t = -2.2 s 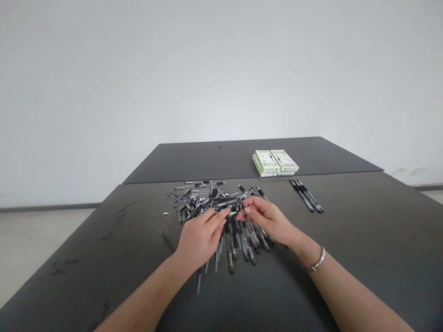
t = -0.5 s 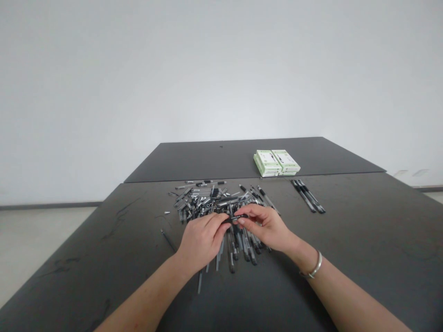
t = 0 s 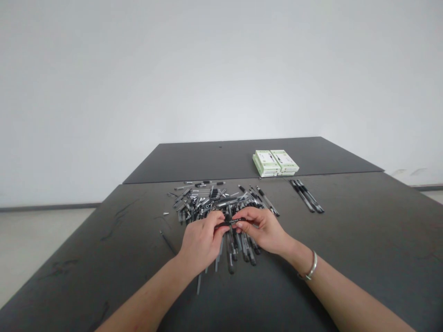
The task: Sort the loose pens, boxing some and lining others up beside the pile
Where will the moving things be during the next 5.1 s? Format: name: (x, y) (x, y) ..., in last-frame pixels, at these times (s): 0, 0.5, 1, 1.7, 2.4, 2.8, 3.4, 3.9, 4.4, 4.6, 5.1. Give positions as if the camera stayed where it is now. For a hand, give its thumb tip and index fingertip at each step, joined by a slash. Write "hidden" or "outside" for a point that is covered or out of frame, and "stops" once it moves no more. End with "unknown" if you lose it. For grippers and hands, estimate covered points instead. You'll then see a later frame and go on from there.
black capped gel pen: (226, 223) (227, 215) (218, 211) (296, 190) (295, 190) (300, 197) stops
clear pen barrel with black grip: (268, 201) (268, 201) (268, 201) (268, 201) (268, 201) (268, 201) (268, 201) (268, 201) (271, 201) (271, 198) (248, 211)
left hand: (223, 225)/(224, 220) (225, 219)/(227, 213) (220, 208)/(221, 206) (217, 225)/(218, 209) (217, 224)/(216, 213) (216, 225)/(217, 214) (216, 224)/(216, 215) (217, 225)/(217, 218) (217, 225)/(219, 219) (220, 224)/(226, 214) (239, 230)/(243, 224)
right hand: (235, 223)/(232, 221) (236, 220)/(233, 210) (226, 230)/(226, 237) (302, 198)/(301, 200) (299, 197)/(299, 198) (269, 201)/(272, 205) (274, 203)/(274, 206) (262, 201)/(263, 203) (269, 201)/(271, 204) (266, 197)/(268, 201) (240, 221)/(244, 220)

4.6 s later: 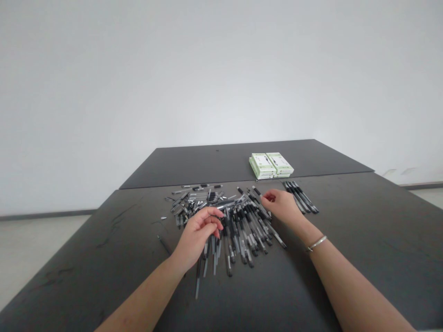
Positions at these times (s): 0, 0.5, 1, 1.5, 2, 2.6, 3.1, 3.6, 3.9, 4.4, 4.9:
clear pen barrel with black grip: (262, 198) (236, 209) (229, 209) (227, 209) (231, 210) (239, 219) (240, 215) stops
thin black ink refill: hidden hidden hidden (256, 199) (256, 200) (258, 202) (261, 198) (273, 187) (276, 185) (276, 186) (270, 189)
left hand: (217, 226)/(223, 216) (235, 231)/(240, 225) (229, 223)/(227, 231) (228, 224)/(225, 231) (229, 224)/(226, 233) (233, 230)/(231, 231) (230, 226)/(229, 225) (224, 222)/(228, 222) stops
right hand: (262, 198)/(264, 203) (236, 222)/(241, 221) (263, 196)/(259, 196) (261, 201)/(260, 203) (263, 204)/(263, 206) (265, 206)/(264, 208) (264, 201)/(263, 201) (269, 189)/(271, 188) (270, 189)/(272, 188) (269, 190)/(271, 189) (262, 194)/(264, 192)

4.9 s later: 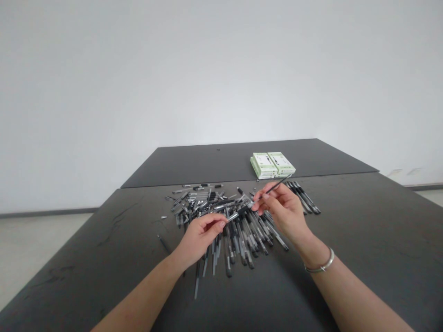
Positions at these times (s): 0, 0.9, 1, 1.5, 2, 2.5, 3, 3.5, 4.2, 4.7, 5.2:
small silver pen tip: hidden hidden hidden hidden hidden (263, 198) (258, 201) (259, 202) (255, 207) stops
right hand: (262, 195)/(264, 193) (269, 194)/(266, 192) (275, 191)/(272, 190) (267, 206)/(264, 206) (270, 208)/(267, 209) (265, 199)/(264, 200) (258, 204)/(254, 200) (259, 206)/(257, 201) (255, 209)/(252, 207) (253, 209)/(250, 208) (253, 207)/(254, 217)

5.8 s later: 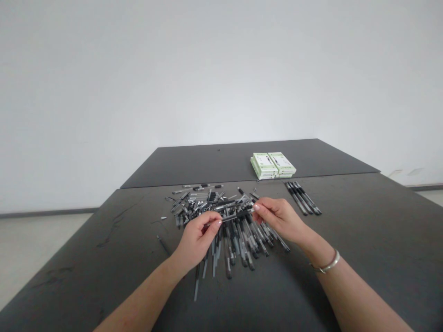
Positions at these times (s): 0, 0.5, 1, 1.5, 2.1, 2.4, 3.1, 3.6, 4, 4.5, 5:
clear pen barrel with black grip: (234, 216) (234, 217) (234, 217) (233, 216) (233, 213) (232, 212) (225, 207) stops
small silver pen tip: (253, 208) hidden hidden hidden hidden hidden (244, 198) stops
left hand: (220, 221)/(223, 224) (220, 222)/(223, 224) (220, 222)/(223, 224) (219, 221)/(222, 223) (216, 212)/(219, 215) (217, 213)/(217, 216) (211, 211)/(216, 213) (210, 210)/(215, 211) stops
right hand: (254, 208)/(254, 219) (252, 210)/(259, 226) (251, 210)/(258, 223) (250, 211)/(256, 222) (253, 209)/(260, 219) (250, 209)/(260, 221) (268, 190)/(263, 198) (265, 212)/(264, 208) (268, 209)/(265, 209) (263, 200)/(257, 195) (264, 199)/(261, 199)

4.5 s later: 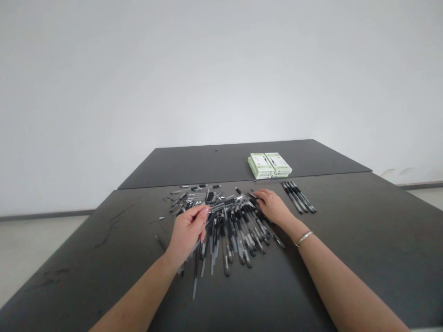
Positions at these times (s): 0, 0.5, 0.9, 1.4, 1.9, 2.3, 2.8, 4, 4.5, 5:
clear pen barrel with black grip: (223, 206) (224, 206) (224, 206) (226, 208) (230, 210) (230, 211) (234, 207) (284, 191) stops
clear pen cap with black clip: (253, 196) (256, 195) (252, 197) (254, 201) (247, 206) (244, 209) (247, 202) (279, 184) stops
left hand: (208, 208)/(212, 209) (208, 209)/(212, 208) (207, 211)/(212, 210) (211, 211)/(214, 214) (213, 213)/(215, 216) (213, 214)/(215, 216) (217, 216)/(223, 214) (216, 221)/(222, 218) stops
right hand: (260, 199)/(254, 194) (261, 198)/(258, 198) (257, 201)/(254, 198) (255, 204)/(251, 201) (251, 208)/(246, 204) (249, 210)/(244, 207) (253, 201)/(249, 199) (283, 192)/(280, 193) (288, 197)/(288, 198) (289, 198)/(292, 200)

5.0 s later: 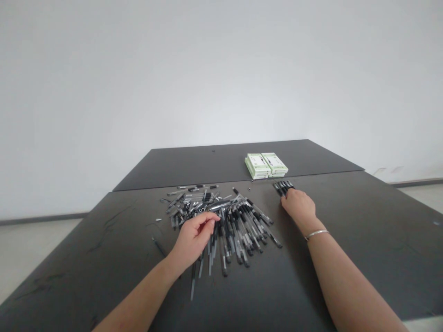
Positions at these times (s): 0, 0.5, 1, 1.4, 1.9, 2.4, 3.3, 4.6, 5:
clear pen barrel with black grip: (260, 212) (260, 212) (258, 210) (258, 205) (239, 215) (229, 208) (219, 201) (211, 196) (213, 197)
left hand: (214, 222)/(219, 221) (213, 222)/(219, 221) (213, 222)/(219, 222) (213, 221)/(219, 221) (229, 234)/(231, 222) (217, 222)/(223, 222) (212, 215)/(215, 216) (207, 209)/(211, 211) (208, 210)/(211, 211)
right hand: (285, 197)/(288, 199) (261, 200)/(261, 203) (257, 207)/(259, 210) (258, 205)/(259, 209) (237, 217)/(238, 214) (260, 193)/(259, 192) (261, 211)/(260, 213) (227, 236)/(226, 231) (232, 229)/(229, 228)

